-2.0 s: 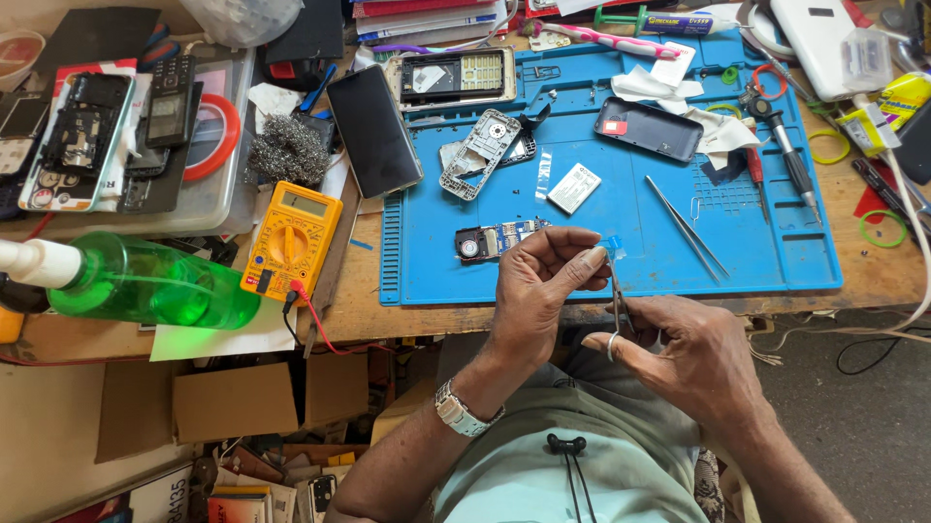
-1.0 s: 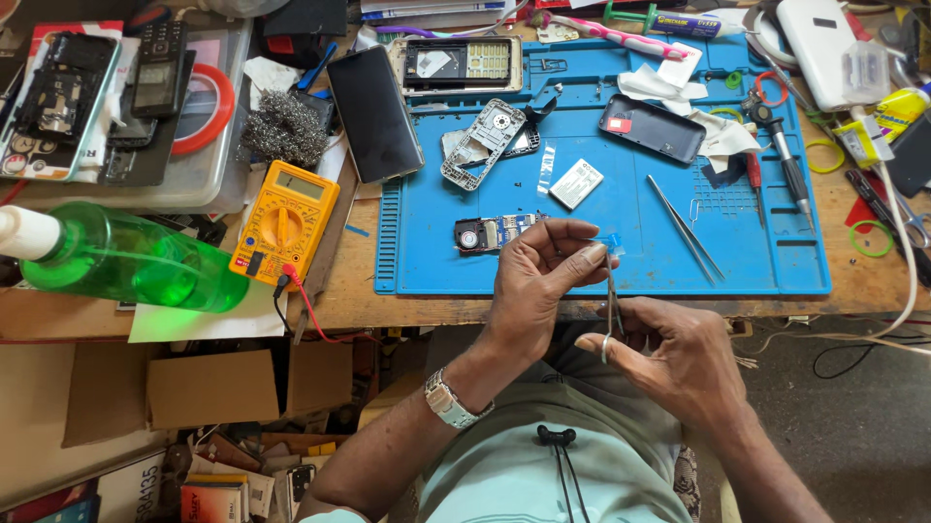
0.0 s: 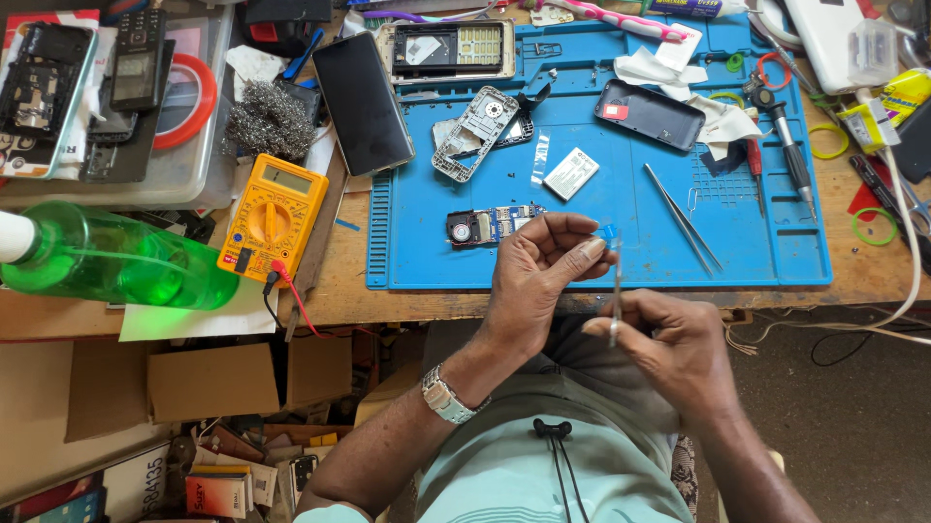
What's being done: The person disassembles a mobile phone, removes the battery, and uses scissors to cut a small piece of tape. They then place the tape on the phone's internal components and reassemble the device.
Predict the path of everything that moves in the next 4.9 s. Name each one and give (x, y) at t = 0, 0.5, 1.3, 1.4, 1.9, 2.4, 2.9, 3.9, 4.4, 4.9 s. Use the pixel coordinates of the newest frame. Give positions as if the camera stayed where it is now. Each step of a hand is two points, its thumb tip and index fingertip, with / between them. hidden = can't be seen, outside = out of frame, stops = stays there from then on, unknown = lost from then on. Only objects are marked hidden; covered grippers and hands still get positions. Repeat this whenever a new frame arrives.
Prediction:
small steel scissors: (617, 298) (631, 301) (617, 297) (616, 298) (617, 302) (630, 319) (624, 316) (618, 309) (653, 305) (602, 300)
tiny piece of tape: (607, 244) (599, 248) (590, 253) (589, 254) (588, 256) (588, 263) (582, 265) stops
left hand: (593, 243)/(596, 230) (587, 250)/(601, 239) (586, 256)/(601, 241) (585, 255)/(601, 241) (581, 255)/(596, 243) (581, 261)/(591, 258) (576, 263)/(587, 260) (572, 259)/(583, 254) stops
right hand: (594, 328)/(604, 314) (611, 350)/(637, 324) (600, 344)/(621, 304) (601, 344)/(620, 305) (605, 347)/(626, 314) (625, 355)/(636, 346) (629, 359)/(632, 346) (631, 355)/(632, 350) (639, 324)/(633, 297) (605, 280)/(591, 273)

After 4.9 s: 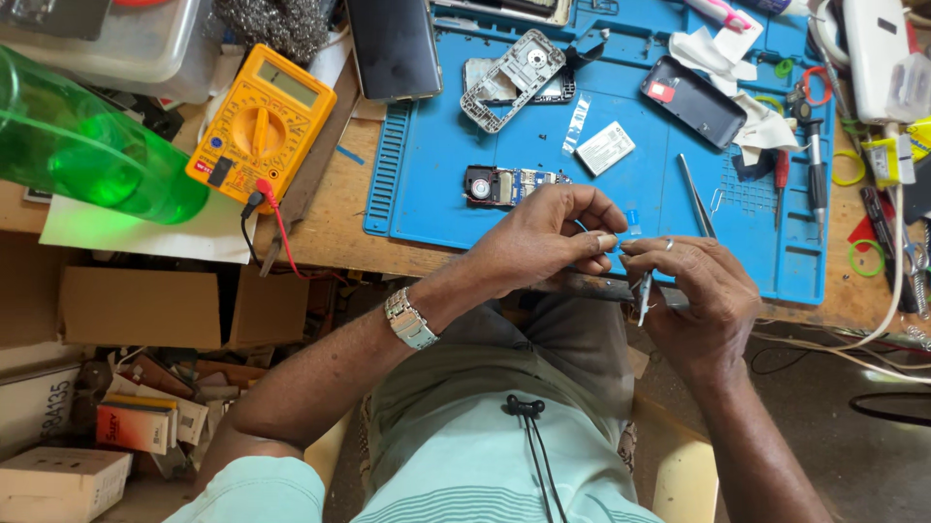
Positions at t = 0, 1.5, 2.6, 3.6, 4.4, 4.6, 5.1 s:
small steel scissors: (644, 291) (606, 278) (718, 217) (700, 228) stops
tiny piece of tape: (618, 244) (610, 243) (627, 213) (630, 208) (634, 207) (629, 209) (623, 219)
left hand: (615, 236)/(620, 232) (604, 243)/(613, 233) (615, 217)/(631, 202) (622, 205)/(631, 191) (625, 210)/(632, 195) (620, 210)/(631, 194) (617, 215)/(626, 200)
right hand: (643, 271)/(636, 260) (623, 270)/(642, 243) (695, 259)/(735, 246) (629, 241)/(638, 210) (644, 223)/(651, 206) (639, 221)/(646, 207) (630, 226)/(642, 220)

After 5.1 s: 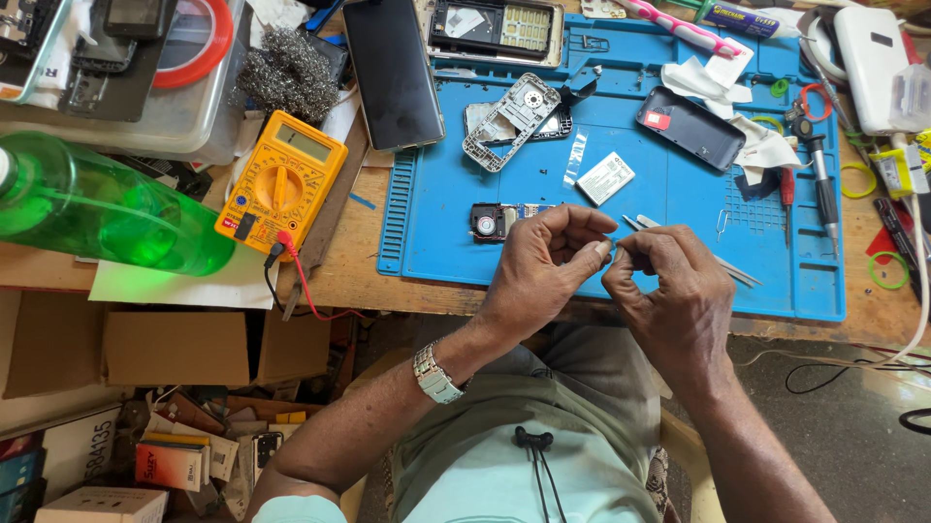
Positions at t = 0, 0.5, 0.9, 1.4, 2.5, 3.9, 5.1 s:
small steel scissors: (640, 228) (640, 228) (640, 228) (640, 228) (640, 228) (640, 228) (755, 274)
tiny piece of tape: (611, 248) (616, 263) (606, 299) hidden hidden hidden (611, 252)
left hand: (605, 245)/(612, 230) (606, 267)/(601, 239) (583, 304)/(588, 280) (511, 353)/(511, 344) (442, 388)/(444, 386) (596, 247)/(601, 240) (605, 250)/(608, 236)
right hand: (618, 255)/(629, 248) (638, 275)/(641, 244) (616, 320)/(611, 271) (631, 398)/(621, 381) (543, 378)/(538, 363) (734, 283)/(731, 258) (693, 289)/(695, 240)

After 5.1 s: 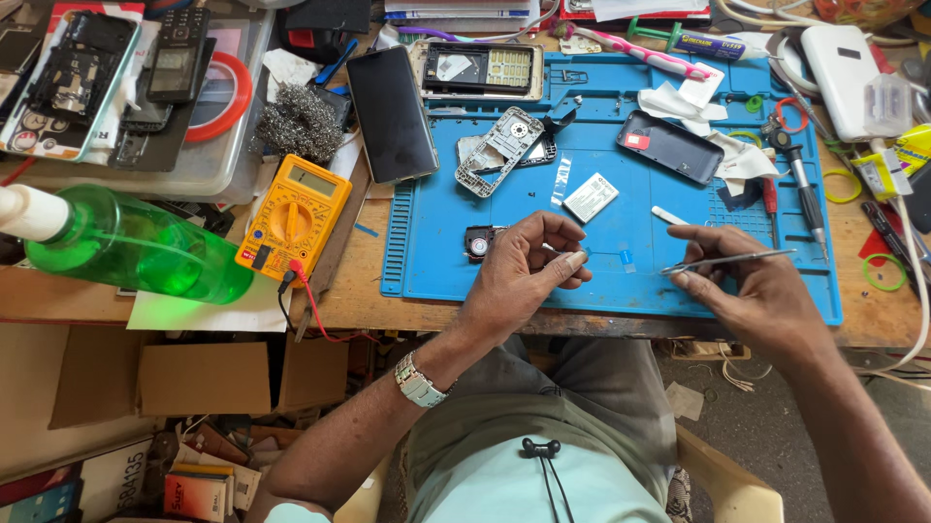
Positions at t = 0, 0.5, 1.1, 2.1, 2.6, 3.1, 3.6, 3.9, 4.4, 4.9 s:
small steel scissors: (720, 261) (643, 204) stops
tiny piece of tape: (586, 254) (582, 268) (576, 285) (565, 215) (559, 220) (556, 222) (567, 224) (560, 219) (562, 219) (557, 229)
left hand: (580, 253)/(583, 240) (549, 264)/(554, 247) (569, 289)/(559, 271) (531, 258)/(537, 207) (533, 256)/(544, 210) (536, 255)/(543, 213) (535, 257)/(543, 214) stops
right hand: (674, 284)/(671, 237) (687, 244)/(701, 213) (589, 289)/(585, 281) (563, 219)/(576, 216) (563, 223)/(575, 221) (562, 224)/(573, 223) (582, 235)/(577, 219) (568, 229)/(566, 213) (580, 233)/(567, 218) (588, 252)/(559, 230)

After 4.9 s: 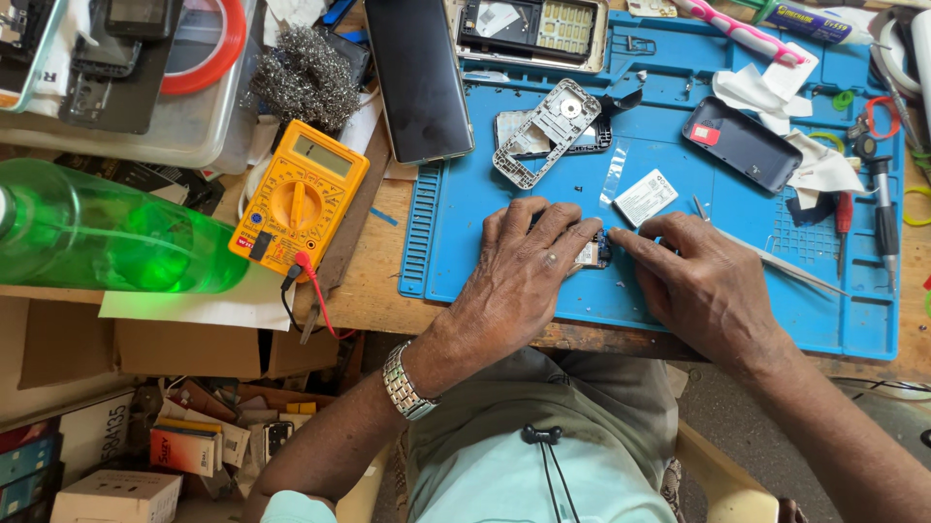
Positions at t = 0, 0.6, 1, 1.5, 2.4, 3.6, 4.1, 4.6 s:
left hand: (574, 267)/(596, 220) (561, 268)/(597, 219) (555, 267)/(597, 219) (555, 264)/(598, 215) (572, 262)/(589, 221) stops
right hand: (639, 262)/(611, 236) (641, 266)/(607, 233) (638, 261)/(609, 233) (625, 239)/(619, 216) (607, 232)/(610, 221) (629, 249)/(613, 223) (607, 228)/(612, 218) (614, 229)/(611, 218)

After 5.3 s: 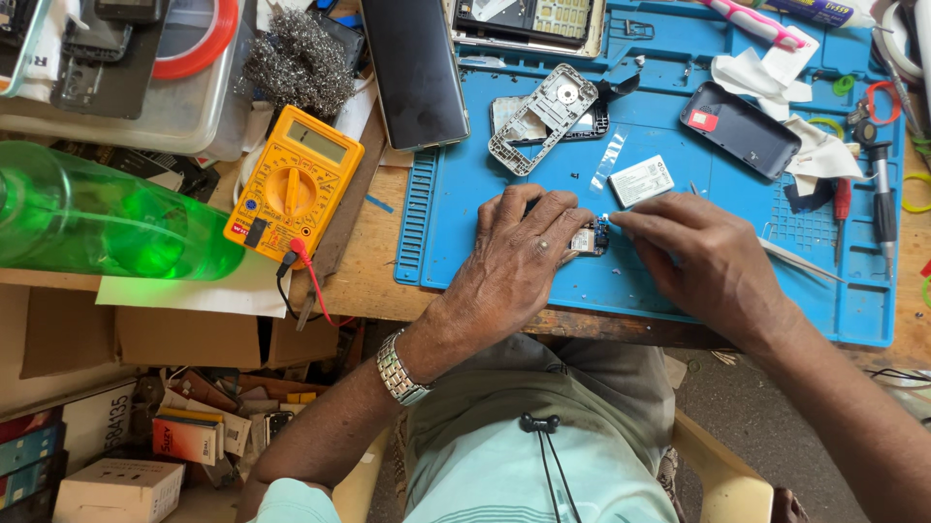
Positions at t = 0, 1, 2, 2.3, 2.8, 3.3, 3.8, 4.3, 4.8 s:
blue phone circuit board with speaker: (582, 238) (592, 242) (605, 233) (604, 237) (600, 238) (591, 244) (579, 232) (604, 226) (629, 220)
left hand: (574, 257)/(590, 212) (581, 256)/(608, 211) (611, 269)/(619, 252) (629, 291)/(621, 255) (625, 298)/(616, 244) (615, 303)/(601, 246) (603, 284)/(591, 226) (563, 238)/(568, 202) (652, 272)/(637, 221)
right hand: (635, 238)/(615, 217) (623, 249)/(621, 206) (655, 286)/(658, 247) (648, 287)/(656, 248) (705, 291)/(712, 255) (822, 282)/(840, 247) (798, 312)/(782, 266) (733, 358)/(742, 330) (771, 348)/(795, 319)

